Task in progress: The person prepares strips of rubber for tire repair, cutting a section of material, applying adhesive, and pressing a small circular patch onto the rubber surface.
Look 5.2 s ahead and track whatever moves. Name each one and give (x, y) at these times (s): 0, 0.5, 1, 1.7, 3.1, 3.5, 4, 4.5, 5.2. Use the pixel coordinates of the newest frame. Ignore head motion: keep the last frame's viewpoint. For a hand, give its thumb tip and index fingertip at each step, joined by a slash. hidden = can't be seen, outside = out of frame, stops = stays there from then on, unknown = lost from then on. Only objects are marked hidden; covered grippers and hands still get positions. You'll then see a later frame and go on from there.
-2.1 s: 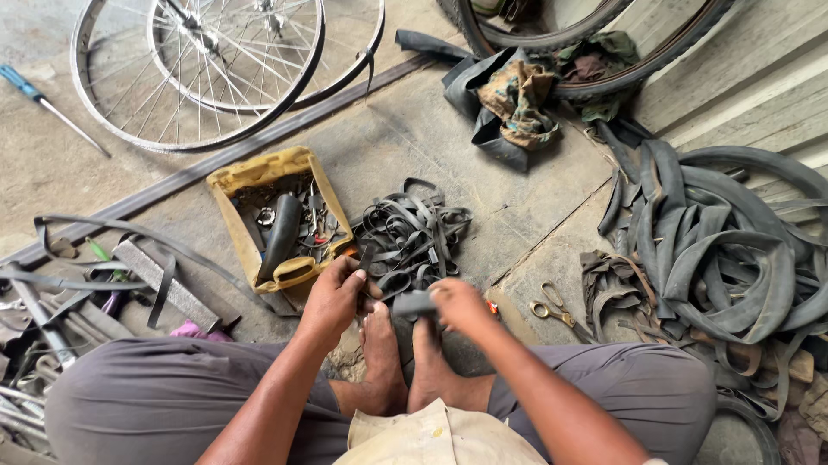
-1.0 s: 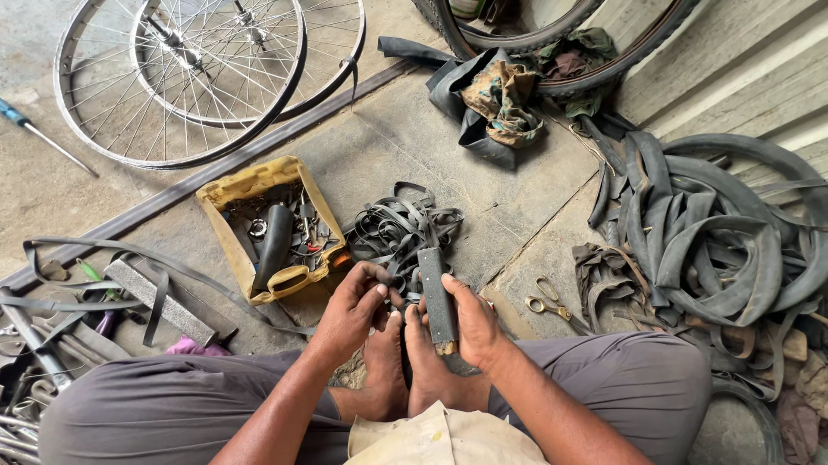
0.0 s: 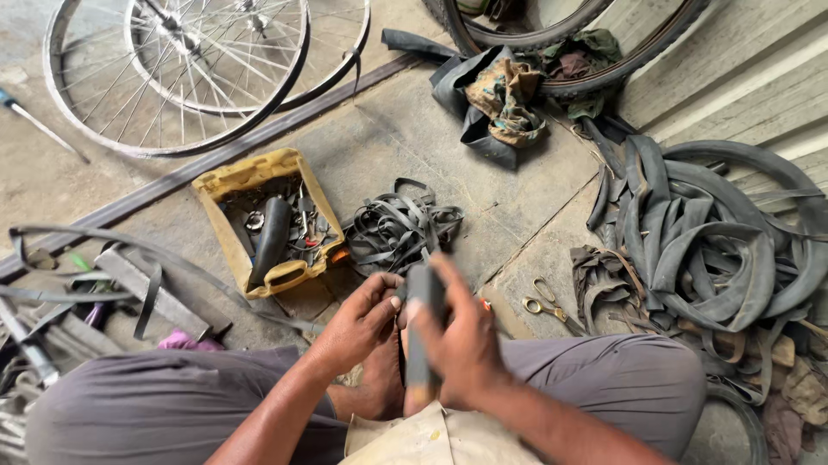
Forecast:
sandpaper-wrapped wooden block: (422, 329) (419, 331) (423, 328) (447, 271) (452, 279) (454, 264) (448, 282) (444, 307) (439, 278)
long narrow rubber strip: (400, 293) (397, 299) (398, 302) (407, 300) (418, 303) (418, 307) (413, 303) (415, 304) (411, 313)
left hand: (398, 297)/(409, 292) (402, 307)/(413, 297) (405, 309)/(417, 297) (408, 304)/(413, 300) (411, 312)/(422, 301) (412, 317)/(427, 303) (409, 312)/(418, 305) (410, 312)/(423, 304) (414, 322)/(418, 321)
right hand: (420, 309)/(440, 259) (407, 309)/(432, 260) (417, 300)/(439, 255) (444, 245)/(473, 216) (446, 258)/(471, 226) (447, 242)/(470, 215) (443, 262)/(468, 234) (441, 282)/(459, 253) (433, 248)/(458, 220)

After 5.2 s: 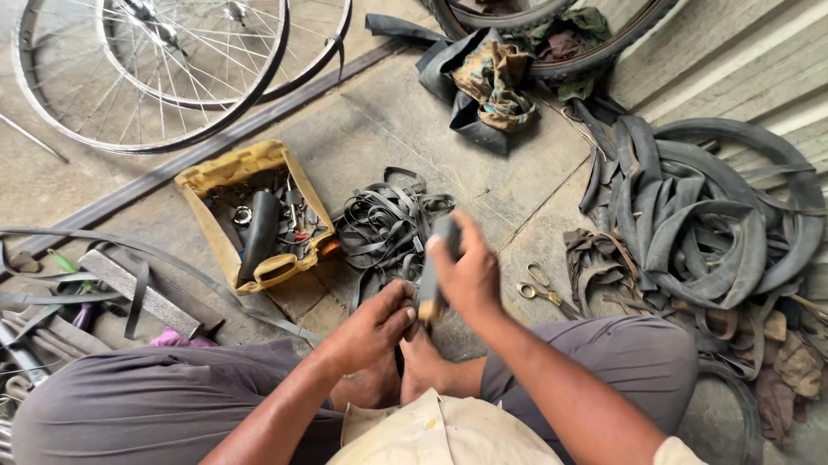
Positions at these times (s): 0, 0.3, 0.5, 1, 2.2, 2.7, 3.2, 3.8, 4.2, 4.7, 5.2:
sandpaper-wrapped wooden block: (439, 267) (419, 337) (452, 249) (459, 261) (438, 290) (442, 290) (416, 303) (444, 264) (440, 269) (441, 258) (451, 263)
long narrow rubber strip: (410, 302) (396, 302) (419, 304) (408, 294) (409, 290) (397, 286) (397, 301) (415, 306) stops
left hand: (414, 312)/(418, 311) (401, 305)/(411, 294) (415, 313)/(427, 301) (407, 306)/(419, 278) (404, 294)/(412, 297) (393, 293)/(396, 296) (404, 310)/(412, 300) (411, 317)/(418, 310) (413, 316)/(419, 312) (408, 313)/(418, 304) (408, 315)/(419, 300)
right hand: (433, 237)/(458, 209) (409, 314)/(425, 266) (449, 223)/(475, 197) (460, 235)/(477, 209) (417, 287)/(425, 245) (433, 282)/(447, 233) (411, 279)/(428, 244) (442, 241)/(464, 210) (435, 240)/(455, 211) (437, 236)/(456, 208) (444, 242)/(469, 210)

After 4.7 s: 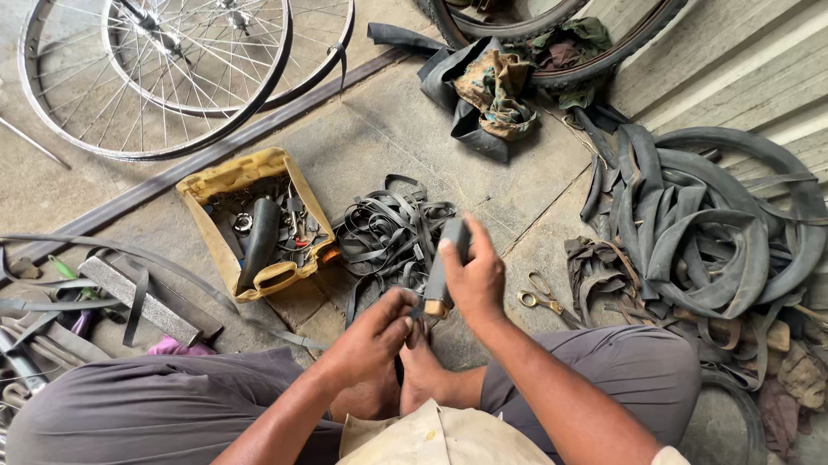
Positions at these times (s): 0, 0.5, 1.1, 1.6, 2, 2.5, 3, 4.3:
sandpaper-wrapped wooden block: (445, 266) (454, 271) (423, 351) (421, 336) (425, 347) (424, 330) (429, 313) (413, 346)
long narrow rubber strip: (415, 309) (418, 312) (397, 301) (398, 305) (399, 300) (401, 301) (408, 305) (349, 277)
left hand: (411, 321)/(421, 312) (411, 323)/(422, 308) (402, 313)/(410, 303) (407, 318)/(416, 309) (405, 309)/(410, 305) (409, 311)/(419, 296) (414, 311)/(424, 305) (350, 283)/(346, 276)
right hand: (441, 245)/(460, 216) (448, 251)/(473, 219) (418, 318)/(434, 272) (416, 311)/(431, 266) (417, 328)/(431, 277) (415, 305)/(431, 261) (426, 286)/(443, 249) (406, 348)/(409, 317)

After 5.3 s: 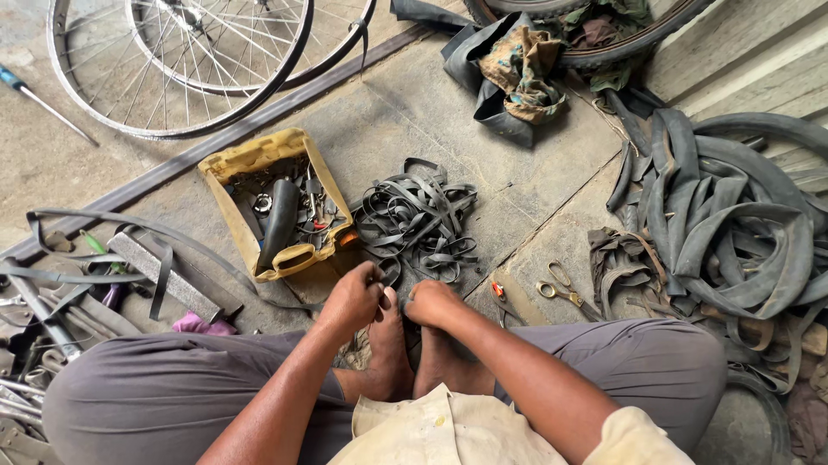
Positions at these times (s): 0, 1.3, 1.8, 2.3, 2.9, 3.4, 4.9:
sandpaper-wrapped wooden block: (411, 329) (415, 309) stops
long narrow rubber strip: (379, 275) (394, 294) (395, 294) (392, 280) (382, 260) (386, 256) (378, 255)
small orange and white glue tube: (497, 289) (497, 289) (498, 286) (415, 285) (395, 275) (400, 270) (387, 265)
metal pliers: (506, 311) (506, 311) (506, 311) (506, 311) (506, 311) (489, 287) (398, 284)
left hand: (381, 286)/(383, 286) (394, 290)/(396, 294) (397, 287)/(398, 295) (396, 283)/(394, 287) (376, 270)/(377, 271) (382, 264)/(382, 266) (377, 261)/(378, 263)
right hand: (409, 305)/(413, 302) (509, 303)/(510, 282) (489, 300)/(494, 280) (396, 298)/(424, 284) (492, 312)/(507, 291) (490, 300)/(499, 279) (427, 312)/(424, 278)

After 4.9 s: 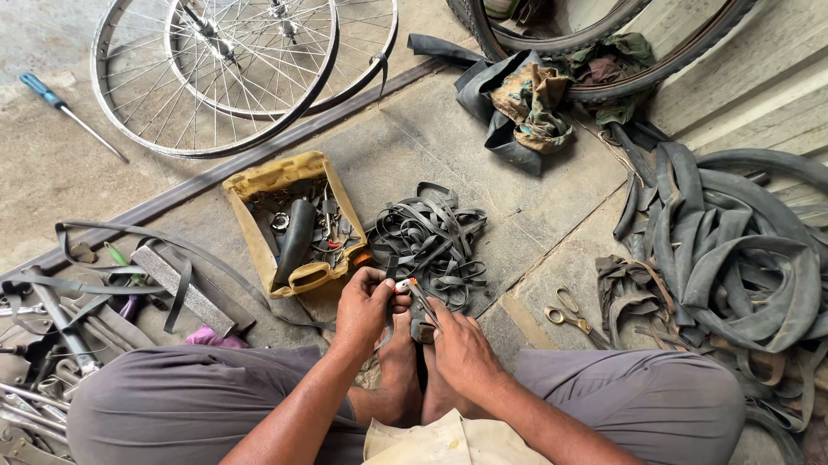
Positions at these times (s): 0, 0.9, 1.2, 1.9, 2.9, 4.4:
long narrow rubber strip: (391, 273) (412, 320) stops
small orange and white glue tube: (405, 284) (456, 287) (453, 282) (428, 303) (428, 304) (490, 274)
metal pliers: (424, 306) (482, 313) (482, 310) (461, 315) (457, 317) (505, 299)
left hand: (390, 278)/(390, 280) (418, 308)/(417, 313) (417, 303)/(416, 306) (420, 315)/(420, 324) stops
right hand: (438, 331)/(435, 296) (472, 329)/(486, 327) (471, 320)/(487, 320) (477, 329)/(479, 312) (480, 324)/(478, 314) (508, 310)/(518, 309)

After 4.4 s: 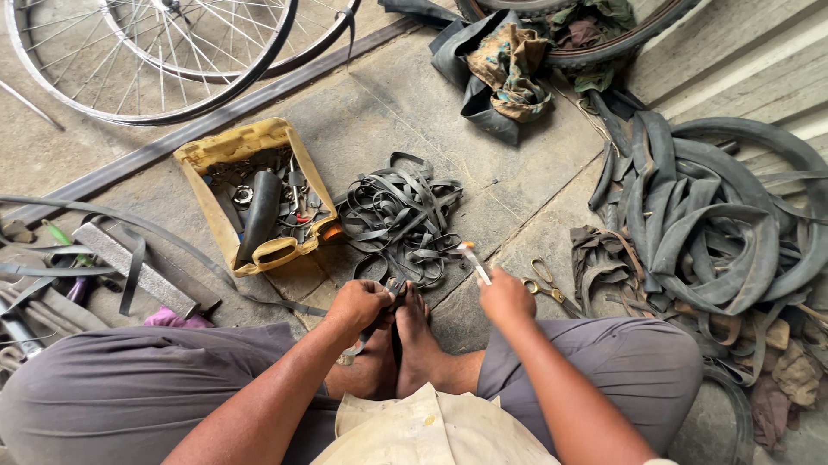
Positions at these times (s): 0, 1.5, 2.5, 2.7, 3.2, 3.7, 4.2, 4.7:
long narrow rubber strip: (391, 292) (393, 297) (397, 297) (397, 296) (394, 294) (392, 299) (394, 299) (376, 278)
small orange and white glue tube: (466, 247) (499, 279) stops
metal pliers: (481, 271) (501, 300) stops
left hand: (394, 295)/(391, 301) (394, 298)/(387, 301) (395, 298)/(388, 300) (395, 298)/(389, 300) (392, 299)/(389, 297) (387, 304)/(383, 301) (386, 305)/(385, 301) (376, 282)/(374, 285)
right hand: (484, 282)/(494, 281) (425, 306)/(403, 284) (425, 301)/(404, 280) (426, 303)/(402, 280) (425, 302)/(407, 281) (423, 306)/(401, 286) (424, 303)/(410, 292) (419, 299)/(414, 269)

